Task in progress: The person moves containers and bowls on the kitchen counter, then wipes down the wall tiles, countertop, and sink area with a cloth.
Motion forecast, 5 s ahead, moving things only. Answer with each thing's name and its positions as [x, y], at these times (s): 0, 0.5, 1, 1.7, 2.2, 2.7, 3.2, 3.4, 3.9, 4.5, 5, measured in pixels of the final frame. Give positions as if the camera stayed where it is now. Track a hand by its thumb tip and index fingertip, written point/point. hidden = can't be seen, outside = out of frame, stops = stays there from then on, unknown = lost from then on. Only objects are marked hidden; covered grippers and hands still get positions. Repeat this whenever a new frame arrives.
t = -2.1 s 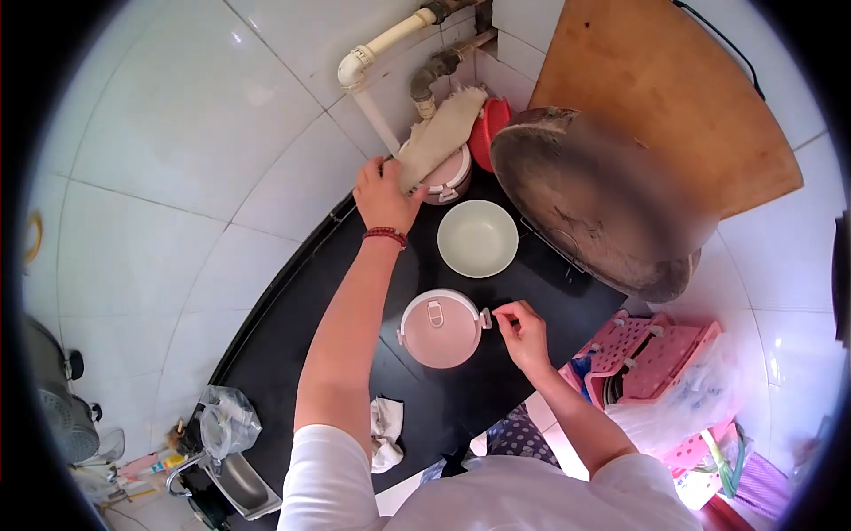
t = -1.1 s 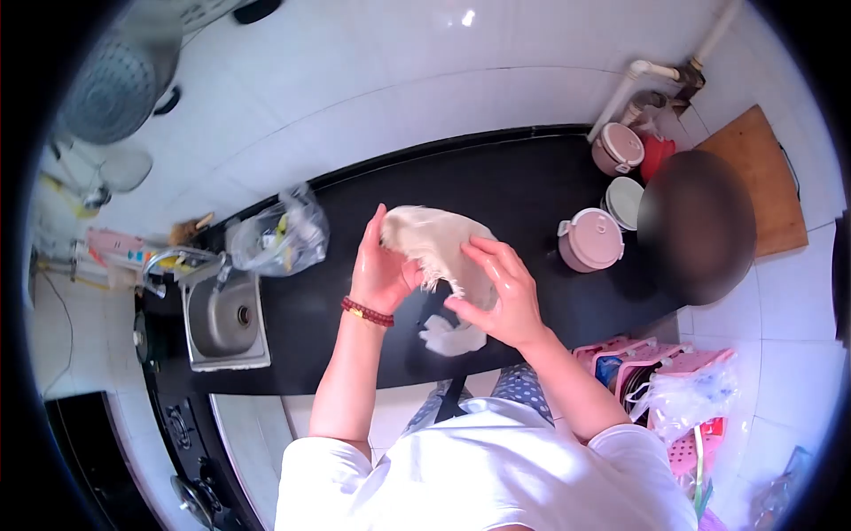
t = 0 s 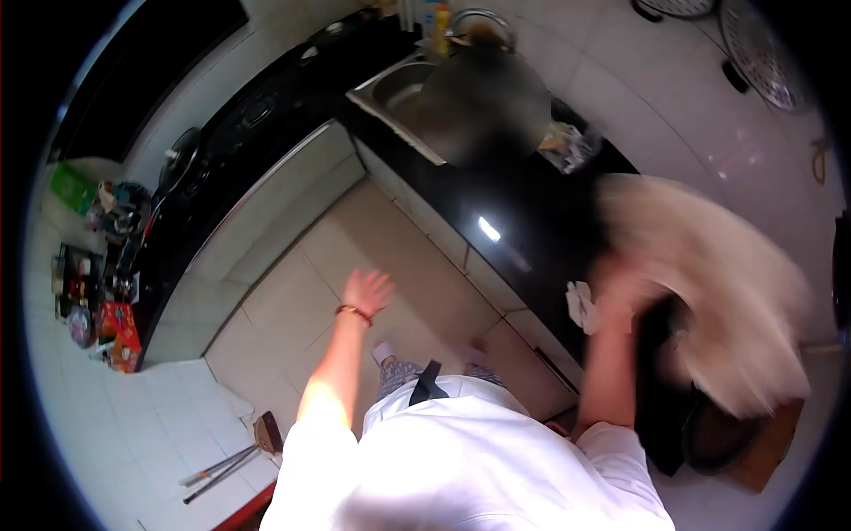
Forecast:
beige frayed cloth: [711, 292] [289, 303] [191, 298] [199, 293] [199, 285] [186, 258] [212, 249] [233, 259] [209, 246] hidden hidden
metal-edged kitchen drawer: hidden [205, 250] [205, 250] hidden hidden [257, 228] [260, 233] [261, 234] [268, 222] [267, 210] [267, 201]
left hand: [355, 262]/[379, 268] [237, 301]/[232, 280] [203, 307]/[184, 297] [197, 301]/[200, 304] [196, 303]/[193, 295] [180, 274]/[175, 272] [210, 254]/[207, 256] [230, 253]/[229, 256] [210, 256]/[210, 253] [211, 322]/[216, 326] [213, 278]/[217, 279]
right hand: [649, 249]/[654, 237] [299, 292]/[296, 292] [188, 260]/[188, 281] [261, 192]/[254, 197] [251, 190]/[245, 197] [269, 204]/[260, 216] [267, 209]/[259, 219] [267, 210]/[259, 219] [285, 162]/[286, 180] [262, 154]/[267, 162] [258, 186]/[262, 191]

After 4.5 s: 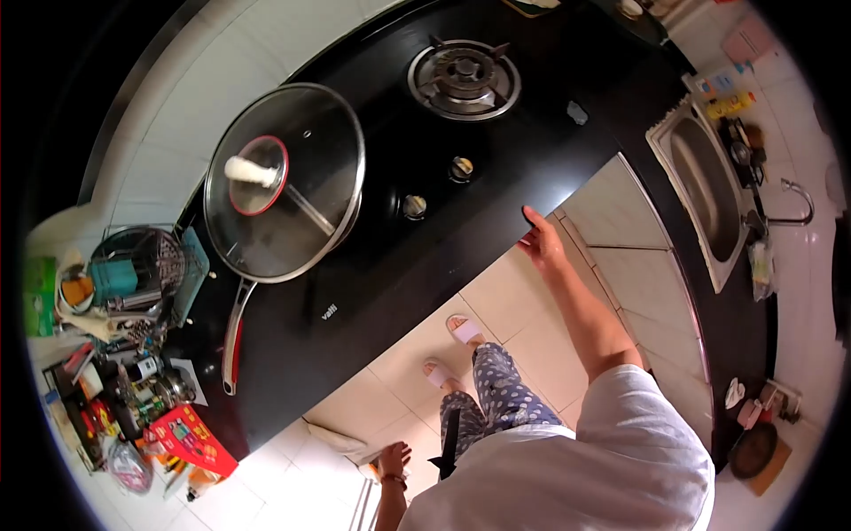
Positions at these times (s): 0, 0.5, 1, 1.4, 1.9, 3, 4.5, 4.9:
stack of pale green bowls: hidden hidden [753, 417] [753, 417] [753, 417] [765, 391] [769, 366] [769, 366]
metal-edged kitchen drawer: [488, 282] [484, 264] [484, 264] [484, 264] hidden hidden hidden hidden
left hand: [399, 443]/[402, 441] [425, 412]/[427, 409] [482, 407]/[480, 410] [643, 389]/[640, 390] [733, 378]/[733, 377] [734, 404]/[733, 403] [759, 399]/[757, 387] [759, 401]/[762, 391]
right hand: [528, 207]/[519, 214] [536, 283]/[530, 283] [614, 466]/[608, 468] [655, 459]/[654, 458] [685, 452]/[683, 451] [761, 406]/[758, 401] [766, 407]/[758, 409] [768, 403]/[763, 403]

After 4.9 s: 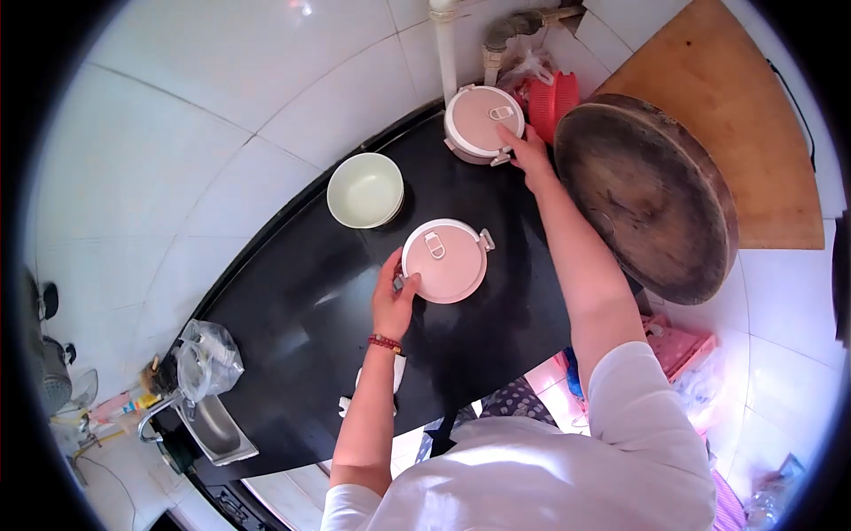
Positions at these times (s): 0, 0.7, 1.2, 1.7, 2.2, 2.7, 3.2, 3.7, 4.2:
white wiping rag: [396, 376] [396, 376] [396, 376] [396, 376] [396, 376] [396, 376] [379, 379] [447, 362] [619, 301]
pink lidded container: [444, 262] [485, 323] [489, 340] [424, 249] [426, 255] stops
pink lidded container: [484, 125] [437, 255] [444, 265] stops
left hand: [418, 277]/[401, 251] [453, 336]/[438, 309] [449, 355]/[429, 327] [378, 262]/[374, 242] [385, 264]/[369, 240] [386, 263]/[359, 238] [384, 389]/[363, 369] [439, 378]/[440, 361] [427, 390]/[430, 383]
right hand: [496, 127]/[511, 122] [459, 249]/[458, 214] [518, 338]/[524, 328] [459, 241]/[467, 242] [466, 248]/[477, 245] [461, 251]/[473, 248] [493, 344]/[491, 343] [449, 386]/[456, 357] [638, 305]/[651, 298]

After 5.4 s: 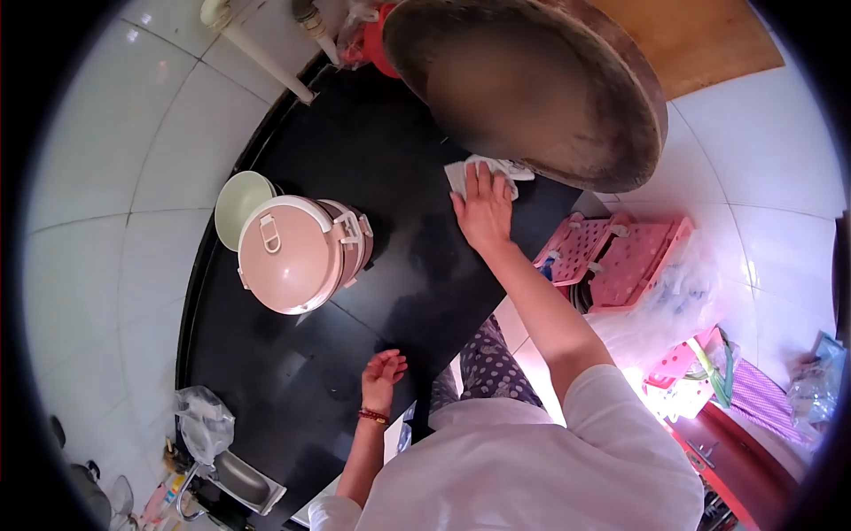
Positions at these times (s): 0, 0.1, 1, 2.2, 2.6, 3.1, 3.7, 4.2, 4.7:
white wiping rag: [485, 177] [482, 165] [432, 244] [413, 135] [383, 91] [342, 88] [304, 169] [316, 167] [361, 143]
left hand: [394, 357]/[397, 351] [393, 353]/[397, 347] [385, 343]/[389, 338] [344, 341]/[293, 321] stops
right hand: [458, 194]/[473, 164] [455, 180]/[467, 151] [463, 262]/[449, 250] [395, 136]/[411, 112] [373, 93]/[375, 77] [326, 103]/[332, 80] [328, 188]/[316, 194] [344, 187]/[323, 186] [359, 181]/[349, 161]

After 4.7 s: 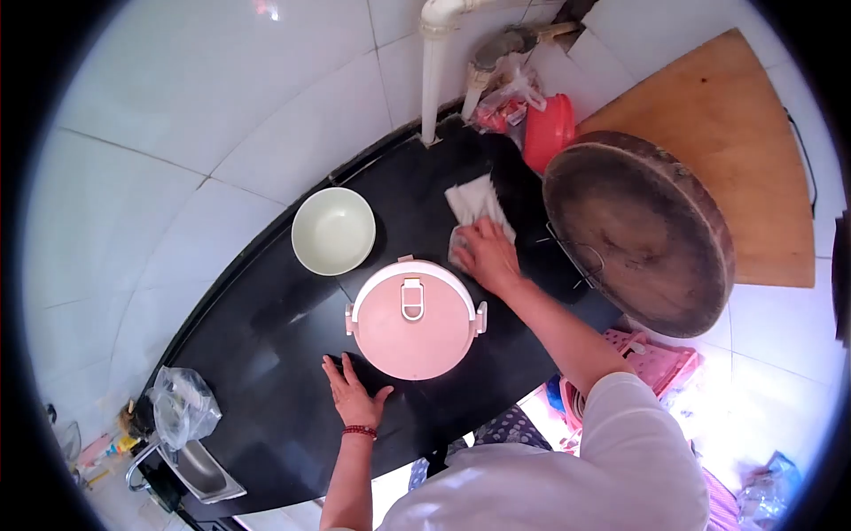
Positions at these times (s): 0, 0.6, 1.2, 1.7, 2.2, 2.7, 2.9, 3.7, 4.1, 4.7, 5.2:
white wiping rag: [479, 218] [481, 232] [481, 232] [481, 232] [481, 232] [481, 232] [481, 232] [508, 190] [422, 171] [501, 318] [545, 311]
pink lidded container: [414, 320] [414, 320] [414, 320] [414, 320] [414, 320] [414, 320] [414, 320] [414, 320] [414, 320] [412, 316] [478, 170]
red plastic basket: [548, 130] [530, 139] [526, 138] [515, 121] [361, 189] [293, 383] stops
left hand: [388, 392]/[342, 356] [388, 393]/[340, 358] [389, 393]/[341, 359] [388, 392]/[339, 358] [388, 392]/[341, 358] [391, 392]/[340, 360] [387, 389]/[340, 357] [388, 391]/[342, 356] [389, 390]/[343, 355] [439, 349]/[414, 331] [477, 236]/[433, 203]
right hand: [462, 252]/[461, 228] [520, 104]/[554, 108] [527, 108]/[524, 101] [531, 90]/[524, 80] [407, 332]/[398, 311] [328, 417]/[316, 406] [413, 419]/[400, 416] [494, 205]/[505, 181] [424, 188]/[400, 170] [515, 342]/[494, 327] [550, 337]/[541, 314]

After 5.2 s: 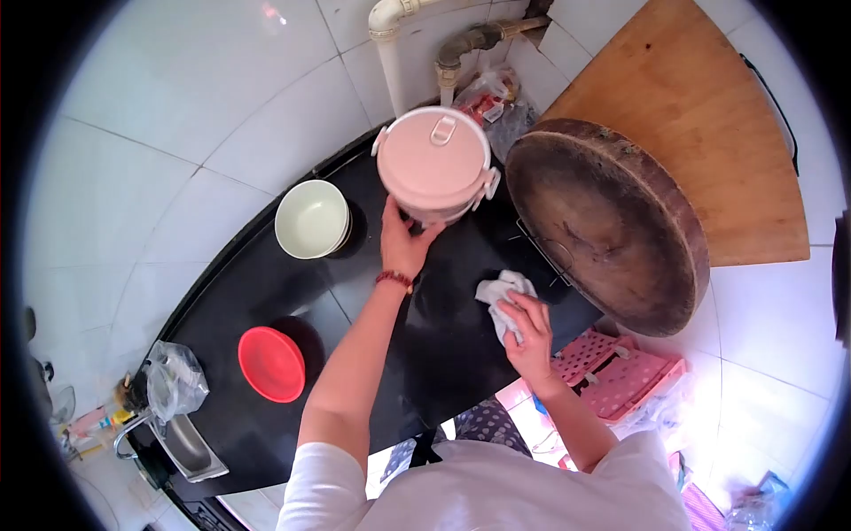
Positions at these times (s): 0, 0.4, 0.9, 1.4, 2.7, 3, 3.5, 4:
white wiping rag: [507, 301] [511, 281] [458, 238] [325, 338] [328, 314] [318, 296] [288, 385] [432, 368]
pink lidded container: [433, 159] [442, 128] stops
pink lidded container: [435, 215] [441, 172] stops
red plastic basket: [271, 364] [271, 364] [271, 364] [265, 353] [248, 456] [249, 461] [235, 425] [327, 357]
left hand: [441, 225]/[401, 194] [429, 259]/[397, 222] [307, 404]/[315, 399] [270, 383]/[284, 381] [268, 475]/[272, 471] [270, 480]/[273, 476] [253, 447]/[255, 445] [315, 386]/[319, 381]
right hand: [512, 329]/[501, 304] [490, 299]/[499, 269] [437, 245]/[439, 221] [323, 357]/[306, 346] [340, 340]/[320, 321] [310, 324]/[298, 303] [323, 393]/[300, 387] [419, 403]/[412, 384]

